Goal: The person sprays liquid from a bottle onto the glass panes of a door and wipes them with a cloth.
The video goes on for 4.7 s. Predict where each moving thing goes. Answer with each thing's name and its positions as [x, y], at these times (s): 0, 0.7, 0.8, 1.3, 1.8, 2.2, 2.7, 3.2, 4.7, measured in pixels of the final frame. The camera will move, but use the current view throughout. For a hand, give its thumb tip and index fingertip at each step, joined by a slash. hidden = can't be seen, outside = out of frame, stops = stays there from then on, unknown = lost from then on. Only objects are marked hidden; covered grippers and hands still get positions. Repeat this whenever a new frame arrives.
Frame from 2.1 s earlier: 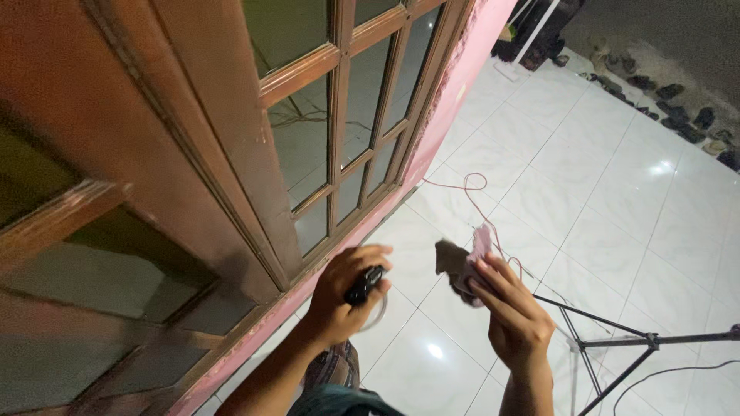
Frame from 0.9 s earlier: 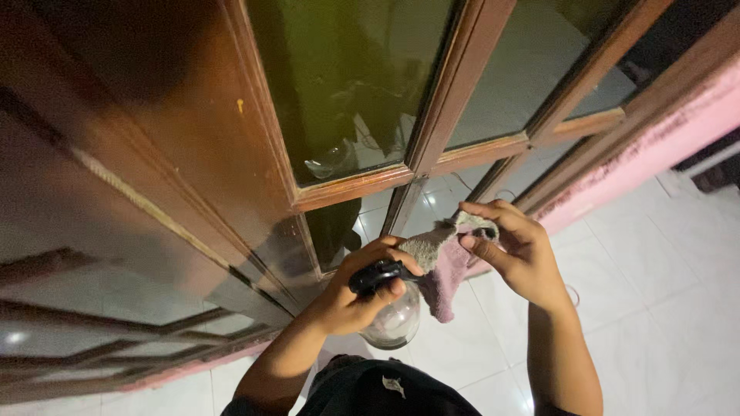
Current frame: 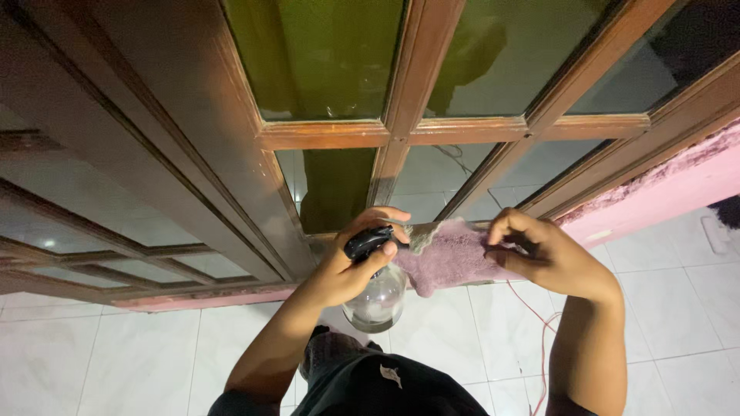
clear spray bottle with black nozzle: [372, 283] [395, 299] [399, 298] [413, 306] [379, 287] [381, 295] [395, 303] [400, 268] [389, 257]
pink cleaning cloth: [451, 257] [468, 248] [467, 249] [487, 280] [467, 270] [478, 242] [496, 214] [486, 218] [483, 219]
left hand: [394, 249]/[398, 220] [429, 296]/[437, 284] [434, 294]/[443, 280] [450, 307]/[460, 294] [417, 289]/[422, 279] [417, 288]/[428, 279] [422, 277]/[436, 256] [422, 241]/[441, 212] [418, 224]/[430, 196]
right hand: [494, 257]/[489, 244] [488, 248]/[489, 212] [482, 259]/[483, 218] [507, 271]/[532, 205] [513, 266]/[508, 248] [502, 223]/[511, 203] [517, 198]/[535, 172] [516, 217]/[524, 187] [532, 196]/[541, 189]

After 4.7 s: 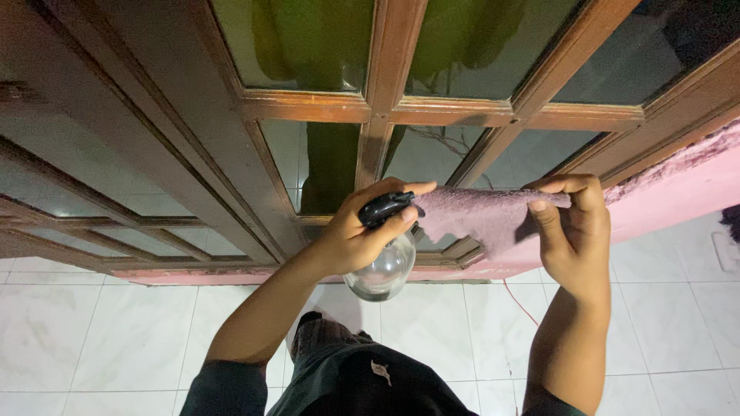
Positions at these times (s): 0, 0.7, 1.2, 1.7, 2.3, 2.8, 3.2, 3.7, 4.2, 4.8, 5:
clear spray bottle with black nozzle: [383, 248] [388, 299] [390, 300] [394, 292] [340, 209] [300, 94] [264, 109] [206, 106] [202, 115] [208, 123] [214, 123]
pink cleaning cloth: [483, 217] [489, 221] [490, 222] [448, 214] [501, 190] [496, 128] [387, 60] outside outside outside outside
left hand: [416, 216]/[431, 189] [418, 281]/[447, 258] [425, 281]/[445, 246] [418, 260]/[442, 221] [367, 177]/[374, 156] outside/[327, 11] [279, 9]/[273, 26] [202, 43]/[207, 45] [205, 59]/[207, 57] [221, 75]/[224, 71] [228, 74]/[230, 69]
right hand: [537, 198]/[548, 191] [511, 181]/[513, 174] [513, 183]/[527, 176] [457, 250]/[478, 212] [521, 195]/[533, 186] [506, 127]/[525, 124] [361, 87]/[350, 63] outside outside outside outside

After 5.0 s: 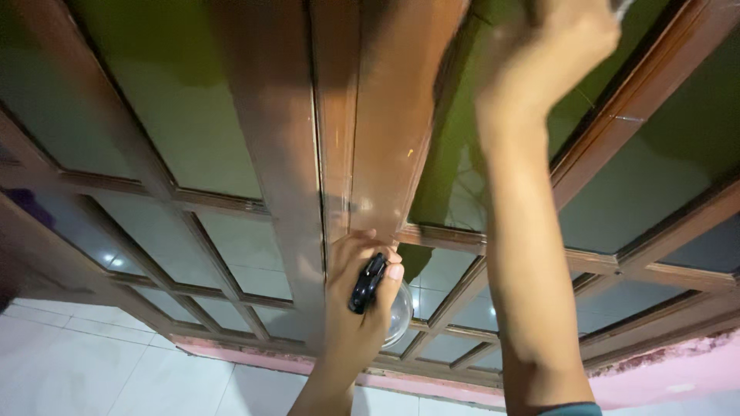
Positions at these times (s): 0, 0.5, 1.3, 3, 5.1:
clear spray bottle with black nozzle: [382, 300] [382, 303] [399, 313] [327, 321] [513, 297]
pink cleaning cloth: [616, 7] [637, 70] outside hidden outside
left hand: [395, 264]/[394, 259] [395, 267]/[393, 264] [416, 278]/[412, 270] [343, 284]/[340, 275] [556, 239]/[524, 252]
right hand: [533, 12]/outside [589, 128]/[597, 50] [641, 51]/[640, 22] unknown

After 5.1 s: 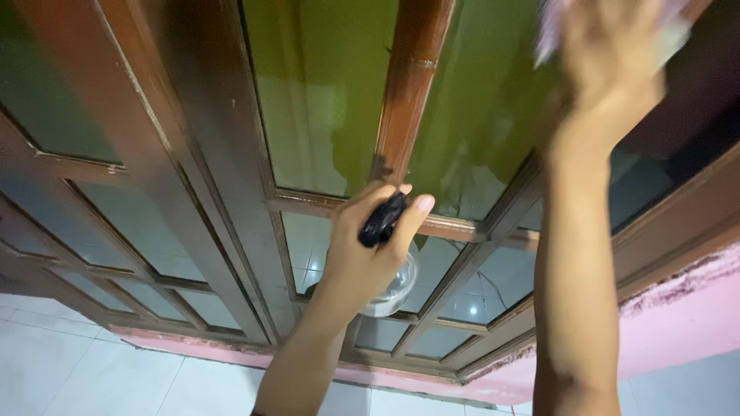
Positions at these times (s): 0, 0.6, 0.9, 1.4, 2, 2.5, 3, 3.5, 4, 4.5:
clear spray bottle with black nozzle: [387, 254] [352, 261] [352, 270] [356, 255] [358, 262] [358, 260] [358, 259] [357, 264] [437, 255] [531, 206]
pink cleaning cloth: [610, 25] [453, 173] outside [502, 49] [499, 132] [498, 181] [422, 192] [512, 37] [544, 235] [645, 236]
left hand: [423, 202]/[402, 216] [380, 219]/[369, 216] [382, 231]/[370, 232] [384, 216]/[374, 218] [386, 225]/[375, 228] [383, 221]/[373, 224] [382, 220]/[372, 223] [380, 225]/[370, 230] [481, 237]/[462, 226] [613, 162]/[582, 169]
right hand: [571, 60]/[597, 22] [437, 192]/[421, 169] outside [484, 76]/[478, 35] outside [486, 200]/[474, 167] [403, 218]/[396, 191] [501, 61]/[500, 12] [524, 244]/[521, 226] [626, 247]/[631, 231]

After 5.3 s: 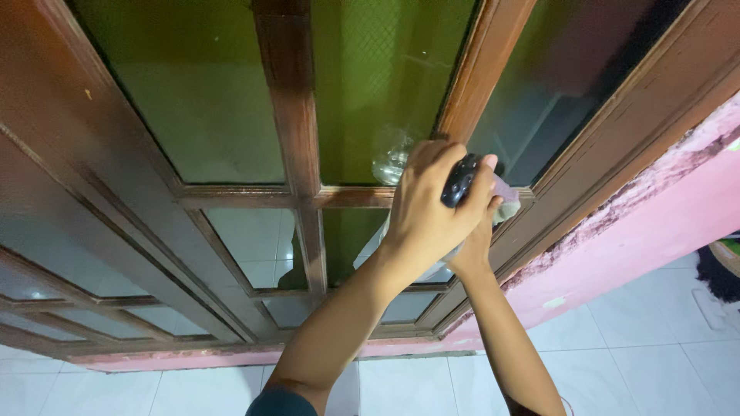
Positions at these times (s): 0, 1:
pink cleaning cloth: [501, 199] [596, 67]
right hand: [440, 206]/[483, 169] [525, 121]/[566, 50]

